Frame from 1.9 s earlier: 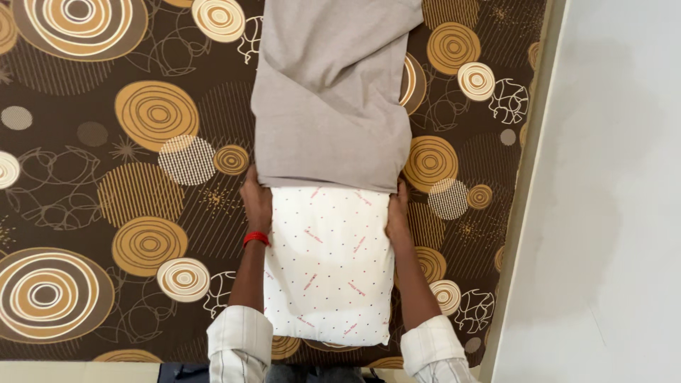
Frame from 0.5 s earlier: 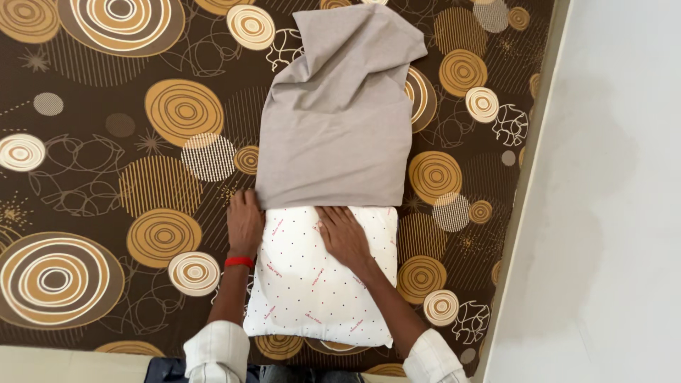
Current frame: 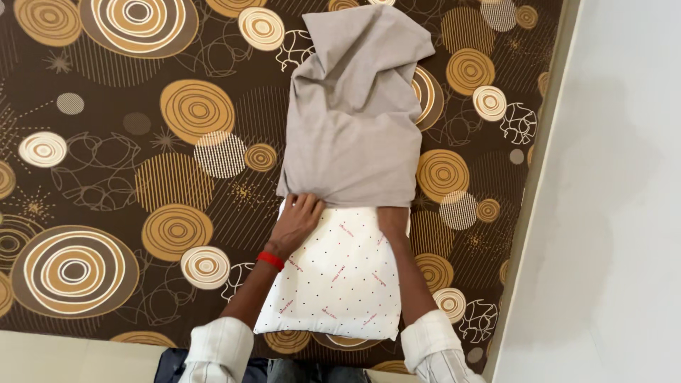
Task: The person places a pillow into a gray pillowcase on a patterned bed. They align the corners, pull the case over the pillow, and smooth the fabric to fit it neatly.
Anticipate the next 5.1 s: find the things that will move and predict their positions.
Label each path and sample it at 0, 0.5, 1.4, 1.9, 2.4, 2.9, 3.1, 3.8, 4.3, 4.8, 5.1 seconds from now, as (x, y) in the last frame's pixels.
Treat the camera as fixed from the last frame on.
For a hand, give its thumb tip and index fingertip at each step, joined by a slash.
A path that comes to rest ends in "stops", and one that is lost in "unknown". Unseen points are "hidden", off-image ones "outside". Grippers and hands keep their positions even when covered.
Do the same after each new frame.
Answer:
white dotted pillow: (338, 270) (333, 272) (339, 269) (296, 292) (275, 200) (284, 199) (309, 207) (338, 233) (333, 240) (337, 238) (331, 244)
gray pillowcase: (354, 115) (355, 119) (356, 114) (335, 118) (351, 92) (349, 94) (344, 91) (348, 91) (342, 97) (344, 94) (341, 102)
left hand: (312, 214)/(318, 202) (287, 201)/(287, 193) (294, 196)/(277, 194) (309, 186)/(288, 164) (391, 236)/(392, 225) (228, 188)/(202, 168) (256, 217)/(238, 210) (344, 159)/(344, 144) (279, 168)/(283, 153) (328, 159)/(335, 147) (267, 169)/(264, 147)
right hand: (383, 202)/(381, 204) (376, 218)/(380, 205) (406, 204)/(409, 202) (397, 208)/(390, 195) (403, 179)/(401, 167) (340, 208)/(356, 203) (360, 206)/(376, 198) (360, 158)/(365, 144) (395, 183)/(395, 165) (372, 158)/(366, 145) (391, 181)/(400, 162)

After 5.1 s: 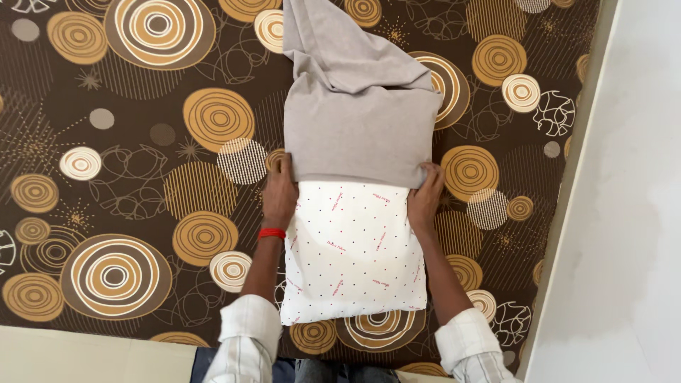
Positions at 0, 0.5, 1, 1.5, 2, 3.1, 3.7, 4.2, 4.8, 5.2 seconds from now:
white dotted pillow: (354, 251) (385, 222) (387, 339) (449, 156) (373, 244) (369, 255) (360, 249) (366, 253) (372, 255) (375, 253)
gray pillowcase: (360, 104) (399, 70) (394, 182) outside (400, 95) (399, 104) (390, 102) (395, 106) (400, 108) (405, 110)
left hand: (287, 177)/(284, 154) (307, 144)/(303, 110) (292, 219)/(295, 193) outside (322, 167)/(321, 151) (362, 199)/(369, 186) (306, 182)/(307, 174) (318, 186)/(320, 169) (324, 190)/(326, 175) (319, 187)/(320, 178)
right hand: (416, 184)/(425, 164) (479, 144)/(479, 134) (504, 258)/(476, 260) (642, 34)/(629, 8) (441, 195)/(453, 176) (386, 194)/(389, 187) (342, 173)/(351, 169) (416, 189)/(421, 182) (446, 200)/(460, 191) (445, 204)/(453, 189)

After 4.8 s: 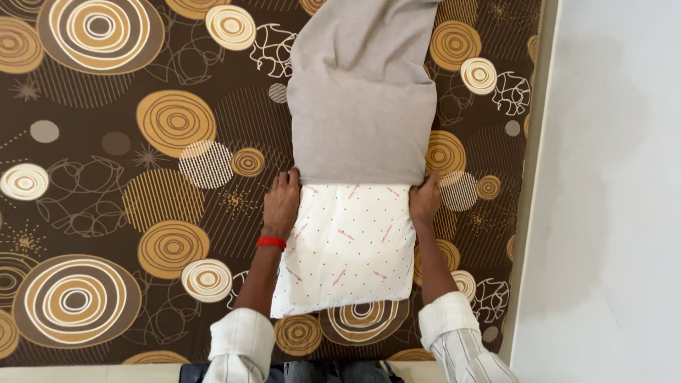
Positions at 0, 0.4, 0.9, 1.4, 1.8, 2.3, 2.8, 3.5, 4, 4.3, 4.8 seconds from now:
white dotted pillow: (348, 247) (352, 243) (339, 249) (334, 254) (345, 253) (344, 255) (335, 260) (340, 264) (341, 266) (346, 258) (344, 267)
gray pillowcase: (362, 96) (366, 98) (361, 97) (360, 96) (359, 98) (365, 102) (359, 105) (360, 107) (362, 109) (361, 102) (363, 119)
left hand: (292, 185)/(293, 170) (287, 182)/(287, 173) (289, 188)/(288, 175) (289, 195)/(285, 192) (300, 196)/(293, 190) (296, 195)/(293, 188) (286, 199)/(288, 191) (287, 204)/(289, 194) (289, 217)/(295, 204) (297, 209)/(297, 202) (295, 211)/(292, 206)
right hand: (416, 184)/(429, 174) (416, 189)/(422, 173) (361, 217)/(363, 199) (305, 184)/(310, 183) (379, 171)/(383, 161) (381, 193)/(387, 181) (377, 202)/(377, 193) (396, 220)/(401, 221) (402, 216)/(405, 208) (416, 200)/(417, 195) (403, 219)/(408, 206)

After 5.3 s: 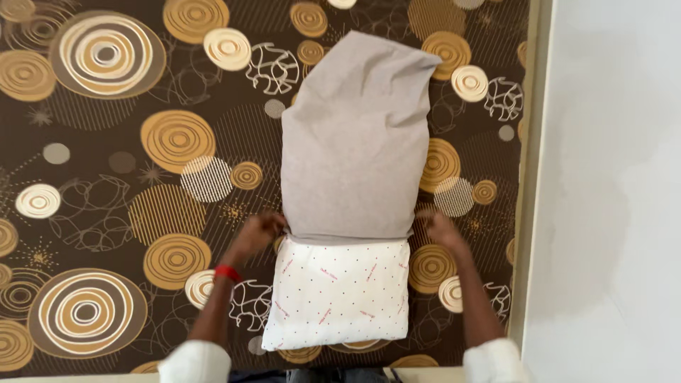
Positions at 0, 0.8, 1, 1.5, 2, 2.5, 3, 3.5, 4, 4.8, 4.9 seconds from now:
gray pillowcase: (355, 140) (357, 169) (361, 170) (360, 177) (351, 137) (353, 138) (352, 147) (352, 147) (355, 148) (365, 153) (363, 150)
left hand: (277, 223)/(283, 220) (339, 100)/(336, 91) (353, 92)/(356, 90) (395, 99)/(396, 83) (297, 4)/outside (310, 36)/(295, 16) (320, 227)/(308, 184) (319, 242)/(329, 217) (321, 255)/(330, 235) (288, 230)/(286, 217) (289, 230)/(288, 217)
right hand: (424, 224)/(419, 209) (403, 106)/(420, 91) (394, 122)/(417, 96) (391, 131)/(416, 99) (400, 101)/(418, 91) (400, 103)/(417, 91) (407, 145)/(412, 132) (337, 275)/(336, 254) (334, 215)/(339, 206) (382, 249)/(382, 244) (380, 246)/(381, 243)

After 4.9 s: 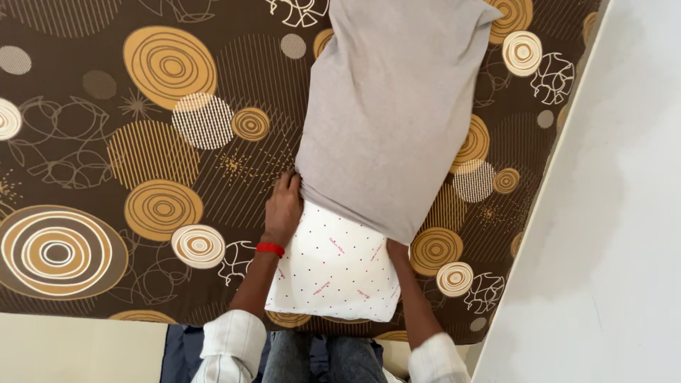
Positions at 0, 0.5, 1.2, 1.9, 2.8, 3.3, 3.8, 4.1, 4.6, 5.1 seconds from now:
white dotted pillow: (336, 268) (337, 272) (334, 268) (334, 268) (354, 327) (345, 169) (349, 170) (349, 165) (347, 171) (358, 218)
gray pillowcase: (390, 112) (385, 113) (383, 110) (383, 107) (426, 28) outside (418, 32) (414, 30) (404, 41) (397, 44)
left hand: (296, 191)/(296, 176) (289, 198)/(289, 177) (286, 201)/(288, 190) (285, 205)/(284, 184) (419, 178)/(431, 156) (495, 173)/(498, 159) (358, 128)/(358, 98) (365, 88)/(371, 62) (302, 92)/(289, 66) (320, 117)/(314, 98)
right hand: (388, 220)/(388, 216) (309, 206)/(313, 200) (379, 220)/(382, 209) (408, 228)/(422, 214) (528, 223)/(495, 168) (498, 149)/(464, 138) (418, 141)/(443, 120) (433, 133)/(440, 120) (429, 137)/(437, 130) (468, 162)/(464, 150)

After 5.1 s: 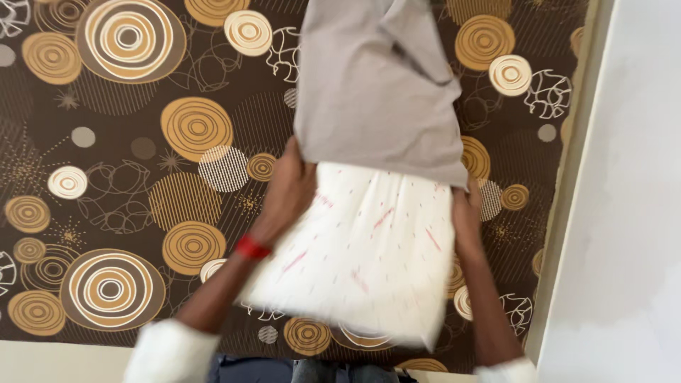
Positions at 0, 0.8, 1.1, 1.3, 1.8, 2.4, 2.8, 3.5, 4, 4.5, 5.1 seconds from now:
white dotted pillow: (362, 250) (448, 161) (383, 202) (373, 218) (364, 254) (370, 256) (362, 255) (362, 257) (369, 258) (359, 260) (361, 257)
gray pillowcase: (378, 90) outside (406, 54) (397, 80) (390, 102) (395, 102) (391, 103) (387, 108) (393, 110) (396, 113) (390, 115)
left hand: (310, 162)/(305, 147) outside (326, 133)/(318, 114) (321, 163)/(317, 148) (313, 203)/(309, 187) (320, 205)/(328, 192) (316, 202)/(321, 193) (311, 214)/(312, 206) (322, 217)/(326, 203) (428, 234)/(433, 208) (381, 208)/(390, 200)
right hand: (461, 188)/(459, 176) (671, 30)/outside (453, 156)/(468, 132) (441, 178)/(449, 158) (436, 215)/(441, 195) (444, 216)/(450, 201) (387, 226)/(386, 214) (372, 200)/(380, 185) (431, 209)/(431, 198) (421, 214)/(426, 204) (419, 207)/(422, 203)

